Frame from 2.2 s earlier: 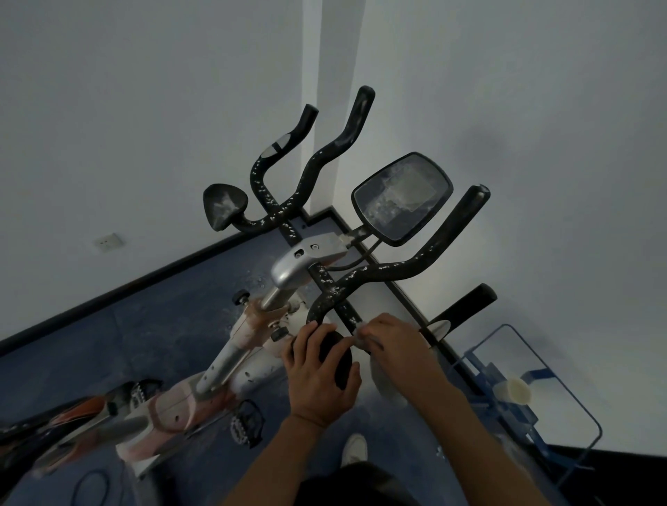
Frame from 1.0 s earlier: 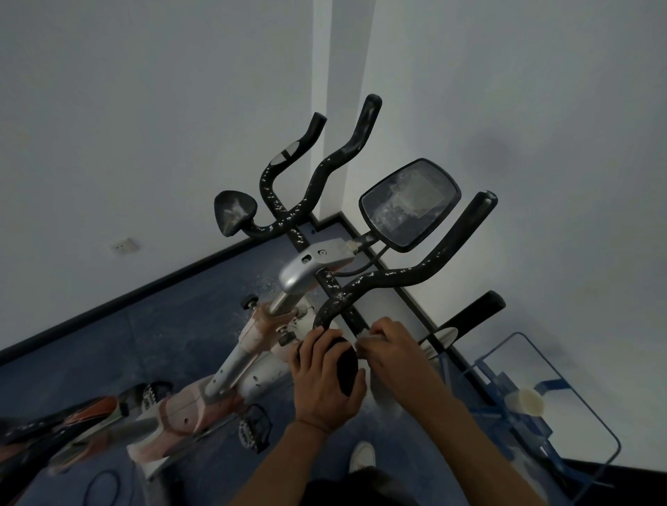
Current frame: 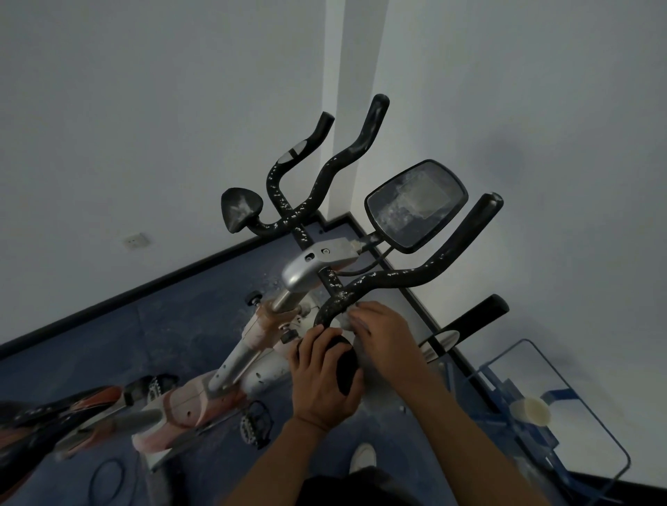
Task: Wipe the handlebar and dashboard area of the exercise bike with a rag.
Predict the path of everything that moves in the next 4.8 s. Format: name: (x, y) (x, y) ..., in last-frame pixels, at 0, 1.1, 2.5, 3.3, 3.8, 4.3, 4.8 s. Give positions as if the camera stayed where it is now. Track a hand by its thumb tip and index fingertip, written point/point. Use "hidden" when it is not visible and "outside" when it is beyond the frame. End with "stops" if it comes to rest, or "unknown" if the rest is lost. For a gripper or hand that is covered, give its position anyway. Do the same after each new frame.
light grey cleaning rag: (367, 365) (373, 385) (234, 344) (317, 298) (307, 304) (317, 301) (316, 296)
left hand: (362, 368)/(348, 345) (360, 366)/(347, 344) (222, 288)/(224, 294) (326, 284)/(334, 278) (312, 280)/(316, 272) (325, 290)/(331, 276) (320, 289)/(326, 277)
right hand: (351, 326)/(348, 320) (350, 332)/(347, 328) (411, 338)/(417, 338) (412, 324)/(410, 330) stops

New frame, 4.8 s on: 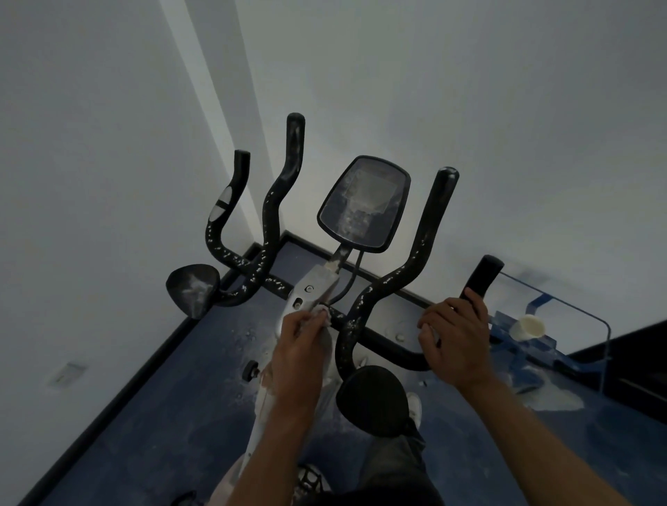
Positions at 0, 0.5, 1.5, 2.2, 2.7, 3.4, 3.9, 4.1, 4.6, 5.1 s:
light grey cleaning rag: (326, 339) (324, 349) (316, 358) (324, 368) (332, 415) (327, 375) (337, 348) (328, 368) (350, 348) (348, 360)
left hand: (327, 330)/(325, 314) (329, 323)/(343, 313) (338, 304)/(340, 305) (319, 349)/(324, 342) (328, 381)/(336, 373) (329, 371)/(333, 367) (336, 354)/(340, 346) (331, 366)/(338, 356) (361, 347)/(362, 339) (355, 359)/(355, 345)

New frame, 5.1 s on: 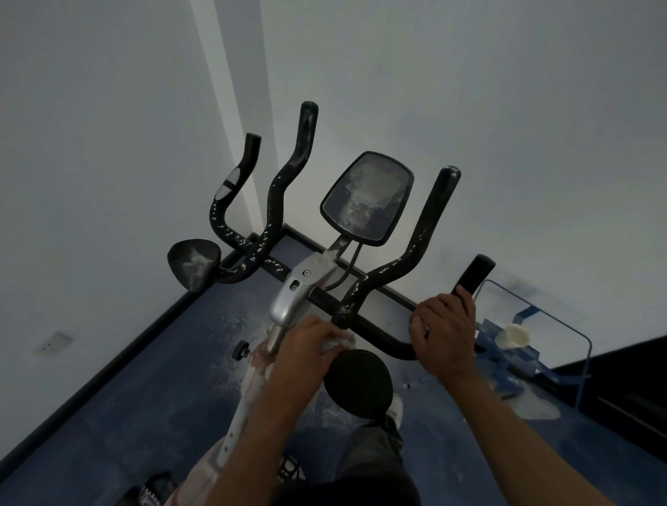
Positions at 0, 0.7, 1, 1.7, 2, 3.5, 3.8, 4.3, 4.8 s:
light grey cleaning rag: (339, 342) (343, 337) (354, 319) (356, 319) (352, 327) (339, 295) (337, 301) (350, 295) (350, 298)
left hand: (345, 342)/(346, 329) (344, 341)/(348, 333) (357, 321)/(357, 313) (361, 323)/(363, 313) (353, 330)/(356, 325) (334, 294)/(337, 291) (330, 298)/(335, 293) (354, 294)/(357, 290) (358, 301)/(357, 298)

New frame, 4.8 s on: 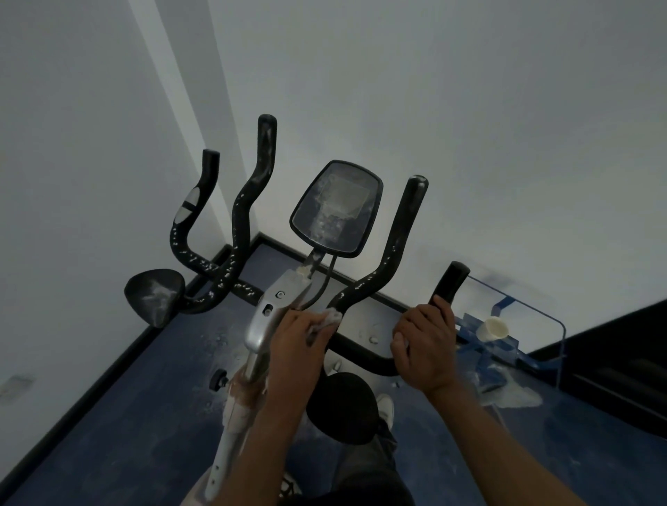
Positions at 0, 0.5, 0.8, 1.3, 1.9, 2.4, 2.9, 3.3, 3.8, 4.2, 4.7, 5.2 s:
light grey cleaning rag: (326, 320) (325, 302) (318, 305) (334, 299) (333, 351) (330, 330) (349, 294) (344, 283) (342, 294) (345, 295) (348, 272) (358, 274)
left hand: (335, 323)/(334, 320) (323, 298)/(327, 299) (314, 304)/(319, 301) (332, 295)/(336, 293) (340, 354)/(340, 343) (342, 331)/(340, 326) (354, 291)/(351, 287) (340, 279)/(344, 280) (338, 292)/(342, 293) (350, 300)/(350, 289) (353, 266)/(356, 268) (365, 268)/(365, 278)

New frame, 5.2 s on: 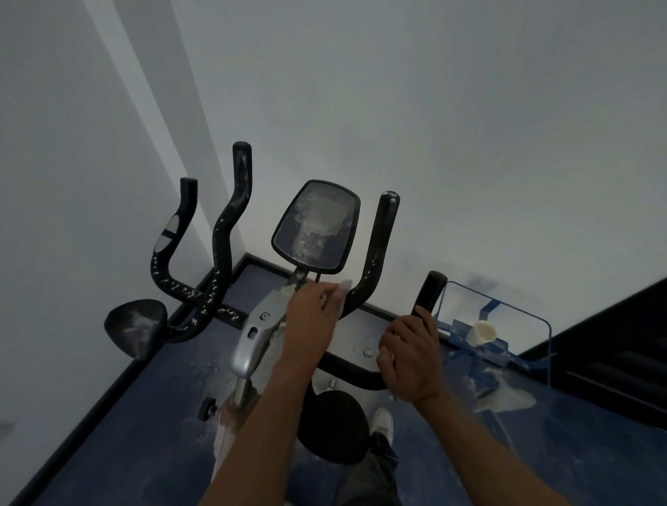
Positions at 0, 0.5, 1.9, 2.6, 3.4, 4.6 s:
light grey cleaning rag: (340, 290) (344, 288) (289, 349) (287, 352) (357, 271) (373, 260)
left hand: (346, 284)/(348, 294) (349, 282)/(348, 288) (362, 306)/(360, 296) (368, 322)/(373, 310) (360, 265)/(356, 265) (382, 261)/(379, 255)

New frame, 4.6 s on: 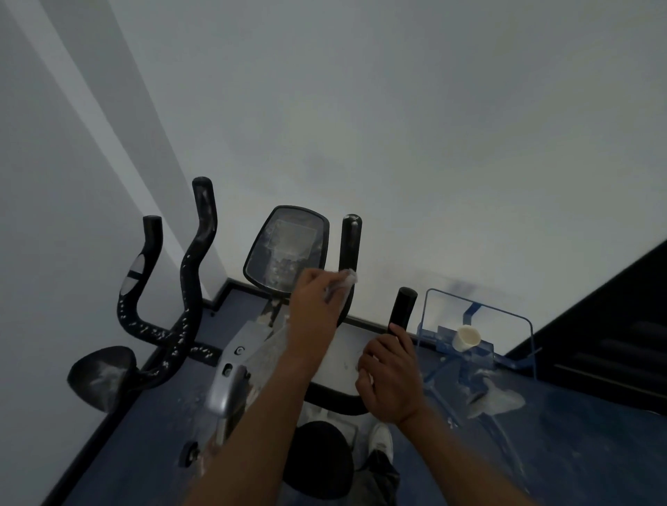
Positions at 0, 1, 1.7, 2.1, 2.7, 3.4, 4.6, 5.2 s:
light grey cleaning rag: (342, 283) (277, 354) (281, 346) (341, 275) (329, 240) (345, 231) (353, 257) (333, 235)
left hand: (351, 283)/(348, 277) (351, 324)/(360, 316) (350, 306)/(364, 294) (339, 282)/(342, 276) (334, 245)/(335, 240) (349, 235)/(346, 236) (353, 260)/(355, 255) (334, 221)/(329, 225)

